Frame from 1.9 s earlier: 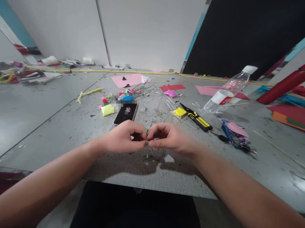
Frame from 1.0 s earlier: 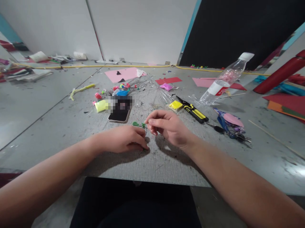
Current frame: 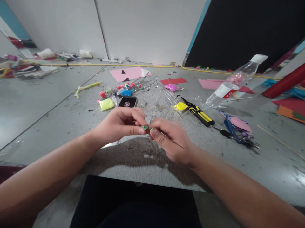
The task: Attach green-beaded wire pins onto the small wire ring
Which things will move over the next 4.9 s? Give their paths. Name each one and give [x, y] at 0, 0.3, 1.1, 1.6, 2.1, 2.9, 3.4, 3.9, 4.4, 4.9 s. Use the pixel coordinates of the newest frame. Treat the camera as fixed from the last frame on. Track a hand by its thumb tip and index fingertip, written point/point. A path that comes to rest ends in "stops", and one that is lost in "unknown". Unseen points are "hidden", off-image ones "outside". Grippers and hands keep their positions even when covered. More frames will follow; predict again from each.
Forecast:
small green clay rose: [145, 128] [145, 130] [146, 130] [146, 131] [148, 131] [147, 150] [145, 149] stops
left hand: [147, 133]/[144, 129] [147, 135]/[144, 131] [146, 136]/[144, 132] [145, 136]/[146, 132] [145, 134]/[149, 133] [146, 151]/[149, 154] [139, 125]/[143, 123] [142, 121]/[143, 120] [146, 128]/[148, 127] [140, 124]/[141, 125]
right hand: [150, 131]/[150, 140] [148, 132]/[149, 142] [147, 132]/[150, 143] [146, 134]/[154, 146] [146, 138]/[159, 148] [160, 120]/[160, 134] [159, 117]/[159, 129] [153, 121]/[153, 124] [149, 127]/[151, 131] [155, 116]/[159, 123]

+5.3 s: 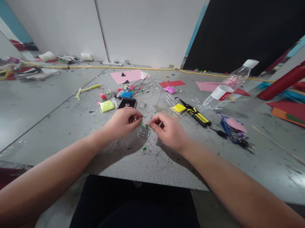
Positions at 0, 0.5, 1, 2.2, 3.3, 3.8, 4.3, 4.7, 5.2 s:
tiny green clay petal: hidden hidden hidden hidden [156, 119] [153, 120] [151, 121] stops
left hand: [142, 121]/[142, 121] [149, 131]/[147, 136] [147, 129]/[146, 133] [146, 129]/[145, 132] [143, 118]/[135, 123] [126, 111]/[118, 110] [127, 111]/[117, 111] [126, 109]/[117, 112] [124, 113]/[116, 113]
right hand: [147, 123]/[152, 126] [147, 128]/[144, 129] [146, 131]/[142, 128] [149, 128]/[143, 128] [155, 118]/[151, 123] [153, 119]/[153, 125] [151, 119]/[149, 125] stops

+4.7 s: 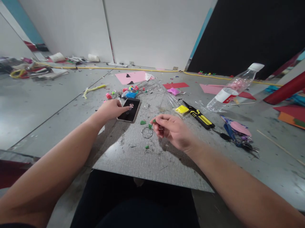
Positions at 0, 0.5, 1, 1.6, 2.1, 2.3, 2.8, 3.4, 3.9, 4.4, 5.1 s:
small green clay rose: [147, 147] [147, 147] [147, 147] [147, 146] [147, 138] [147, 134] [147, 122] [144, 121] [143, 116] [144, 113] [149, 120]
tiny green clay petal: [154, 121] [154, 121] [157, 118] hidden hidden hidden hidden [152, 132] [155, 118] [153, 114] hidden
left hand: [130, 108]/[121, 111] [128, 112]/[120, 112] [138, 129]/[135, 126] [147, 146]/[147, 145] [149, 148]/[146, 150] [148, 146]/[145, 149] [148, 125]/[148, 124] [149, 129]/[140, 123] [147, 122]/[142, 116] [147, 116]/[141, 116] [148, 122]/[146, 125]
right hand: [154, 119]/[152, 124] [154, 118]/[153, 124] [158, 115]/[156, 121] [157, 115]/[156, 121] [157, 115]/[156, 121] [158, 115]/[156, 121] [158, 125]/[156, 127] [158, 136]/[149, 136] [161, 129]/[151, 116] [156, 133]/[150, 112] [164, 112]/[151, 123]

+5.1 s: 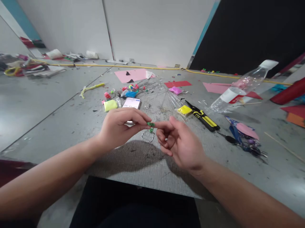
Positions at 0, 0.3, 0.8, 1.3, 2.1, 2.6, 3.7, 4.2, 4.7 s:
small green clay rose: [151, 124] [152, 123] [152, 123] [152, 122] [152, 122] [152, 122] [154, 123] [151, 124] [149, 134]
left hand: [149, 126]/[147, 129] [150, 126]/[148, 128] [149, 124]/[148, 128] [150, 124]/[149, 127] [149, 125]/[147, 128] [150, 124]/[151, 122] [151, 125]/[152, 123] [151, 128]/[150, 124] [148, 147]/[153, 150]
right hand: [168, 115]/[153, 126] [167, 116]/[152, 127] [167, 114]/[150, 126] [167, 114]/[150, 127] [168, 114]/[149, 125] [165, 116]/[149, 130] [163, 121]/[158, 141] [163, 124]/[157, 138] [167, 118]/[161, 129]

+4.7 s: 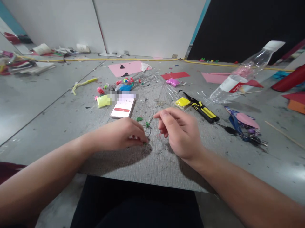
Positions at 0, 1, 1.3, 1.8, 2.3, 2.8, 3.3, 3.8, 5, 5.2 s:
small green clay rose: [143, 129] [141, 149] stops
left hand: [144, 142]/[149, 146] [143, 117]/[141, 118] [145, 122]/[145, 121] [146, 125]/[148, 124] [141, 120]/[140, 122] [141, 117]/[140, 118] [144, 128]/[143, 131] [145, 127]/[145, 131] [142, 131]/[142, 133] [141, 147]/[143, 145]
right hand: [162, 111]/[155, 124] [154, 115]/[152, 119] [147, 122]/[144, 120] [148, 124]/[148, 129] [159, 109]/[160, 119] [149, 118]/[150, 124] [143, 128]/[139, 127] [147, 129]/[137, 127] [151, 117]/[145, 118] [153, 115]/[148, 117]

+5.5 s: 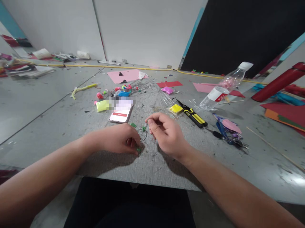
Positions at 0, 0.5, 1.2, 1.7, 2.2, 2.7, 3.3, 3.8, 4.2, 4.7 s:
small green clay rose: [138, 150] [137, 144] [135, 130] [137, 133] [138, 135] [139, 133] [143, 131] [144, 133] stops
left hand: [138, 154]/[140, 152] [139, 150]/[142, 152] [138, 139]/[135, 130] [140, 143]/[136, 135] [141, 144]/[136, 136] [142, 143]/[134, 136] [145, 138]/[144, 133] [143, 143]/[145, 132] [143, 142]/[147, 138] [146, 140]/[145, 136]
right hand: [148, 121]/[146, 124] [148, 123]/[145, 125] [145, 132]/[146, 139] [142, 138]/[142, 141] [142, 138]/[143, 141] [143, 137]/[144, 140] [147, 136]/[148, 144] [146, 138]/[147, 146] [147, 146]/[147, 153] [150, 134]/[146, 133]

